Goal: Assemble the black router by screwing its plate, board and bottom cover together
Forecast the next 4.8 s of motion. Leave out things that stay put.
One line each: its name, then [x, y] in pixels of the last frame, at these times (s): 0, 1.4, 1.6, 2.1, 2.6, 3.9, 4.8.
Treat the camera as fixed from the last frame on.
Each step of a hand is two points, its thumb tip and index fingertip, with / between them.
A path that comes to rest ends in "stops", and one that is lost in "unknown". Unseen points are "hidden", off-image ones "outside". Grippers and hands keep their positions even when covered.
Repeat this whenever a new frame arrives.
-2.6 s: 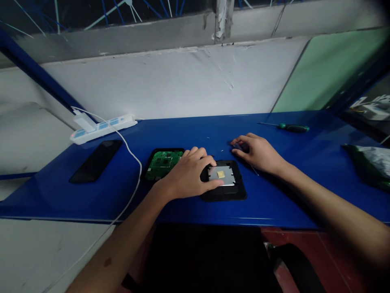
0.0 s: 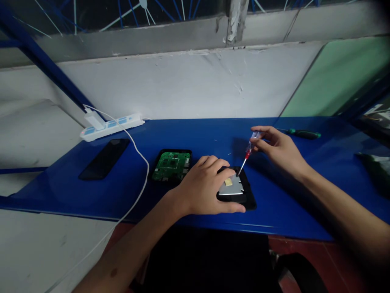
left hand: [245, 215]/[237, 175] [247, 210]/[237, 178] [247, 209]/[236, 178] [247, 208]/[237, 178] [247, 206]/[238, 178] [230, 216]/[220, 170] [230, 218]/[218, 171]
right hand: [249, 139]/[250, 130] [252, 139]/[254, 126] [252, 139]/[255, 125] [252, 140]/[256, 126] [252, 142]/[256, 125] [259, 150]/[252, 124] [257, 149]/[251, 126]

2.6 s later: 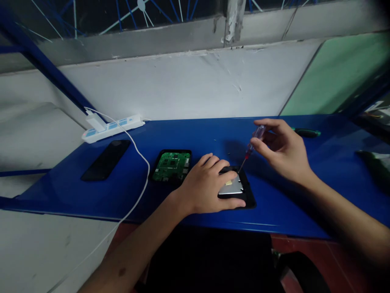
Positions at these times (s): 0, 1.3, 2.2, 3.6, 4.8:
left hand: [247, 205]/[238, 177] [230, 215]/[219, 170] stops
right hand: [251, 141]/[254, 124] [257, 149]/[249, 124] [255, 148]/[249, 125] [258, 148]/[251, 123] [254, 149]/[252, 122]

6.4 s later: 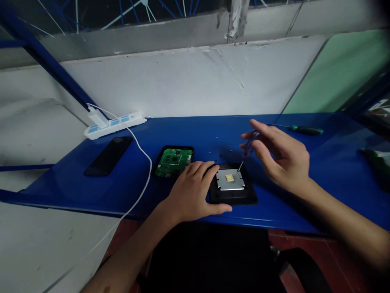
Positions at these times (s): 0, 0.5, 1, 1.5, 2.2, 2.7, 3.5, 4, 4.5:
clear-handled screwdriver with red collar: [249, 146] [248, 149] [248, 137] [243, 141] [263, 145] [270, 159] stops
small black screw: hidden hidden [220, 155] [220, 155] [238, 166] [244, 182] [243, 185] stops
left hand: [231, 210]/[219, 167] [230, 209]/[218, 167] [231, 210]/[220, 167] [232, 211]/[220, 167] [238, 214]/[228, 169] [252, 213]/[238, 188] [250, 215]/[240, 187] [250, 216]/[245, 187] [251, 214]/[245, 188]
right hand: [255, 146]/[251, 121] [249, 145]/[248, 128] [250, 138]/[259, 122] [244, 141]/[253, 127] [268, 138]/[276, 123] [275, 150]/[279, 137] [272, 151]/[275, 139] [274, 151]/[277, 139] [274, 151]/[279, 139]

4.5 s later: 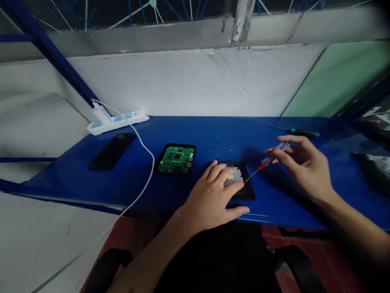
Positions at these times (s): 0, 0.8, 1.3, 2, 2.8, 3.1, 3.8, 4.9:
small black screw: [244, 183] [244, 183] [244, 183] [244, 184] [246, 184] [246, 184] [241, 182] [233, 177]
left hand: [250, 211]/[244, 186] [250, 212]/[243, 186] [249, 211]/[244, 186] [249, 211]/[243, 186] [249, 209]/[243, 181] [248, 209]/[243, 184] [247, 202]/[241, 181] [231, 178]/[233, 178]
right hand: [273, 151]/[278, 140] [275, 156]/[281, 140] [274, 155]/[281, 139] [265, 163]/[270, 140] [271, 156]/[276, 136] stops

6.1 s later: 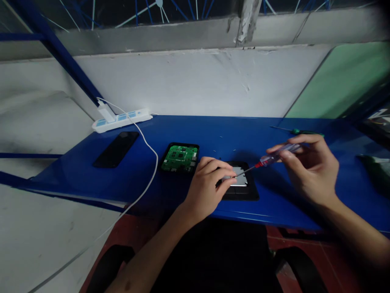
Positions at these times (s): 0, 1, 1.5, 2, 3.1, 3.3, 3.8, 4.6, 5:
clear-handled screwdriver with red collar: [270, 159] [267, 163] [263, 157] [267, 158] [258, 158] [260, 164] [262, 158] [263, 163] [262, 159]
small black screw: [235, 177] [235, 177] [240, 180] [247, 181] stops
left hand: [235, 178]/[238, 177] [234, 178]/[237, 179] [234, 181]/[237, 174] [233, 201]/[225, 166] [235, 203]/[222, 164] stops
right hand: [277, 154]/[289, 144] [273, 163]/[287, 150] [266, 153]/[274, 131] [268, 154]/[275, 132] [270, 154]/[267, 134] [261, 161]/[271, 143] [276, 155]/[268, 133] [260, 161]/[266, 142] [275, 159]/[269, 134]

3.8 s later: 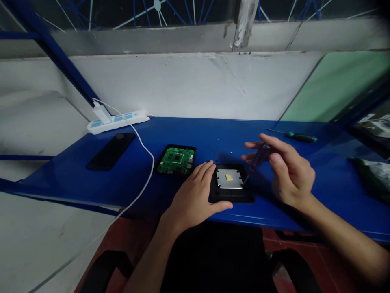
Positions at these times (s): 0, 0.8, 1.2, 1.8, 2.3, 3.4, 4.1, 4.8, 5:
right hand: [271, 158]/[263, 136] [255, 164]/[261, 146] [270, 162]/[263, 138] [272, 160]/[263, 139] [272, 163]/[261, 142] [256, 167]/[260, 150] [260, 163]/[266, 146] [274, 165]/[262, 144] [274, 162]/[267, 138]

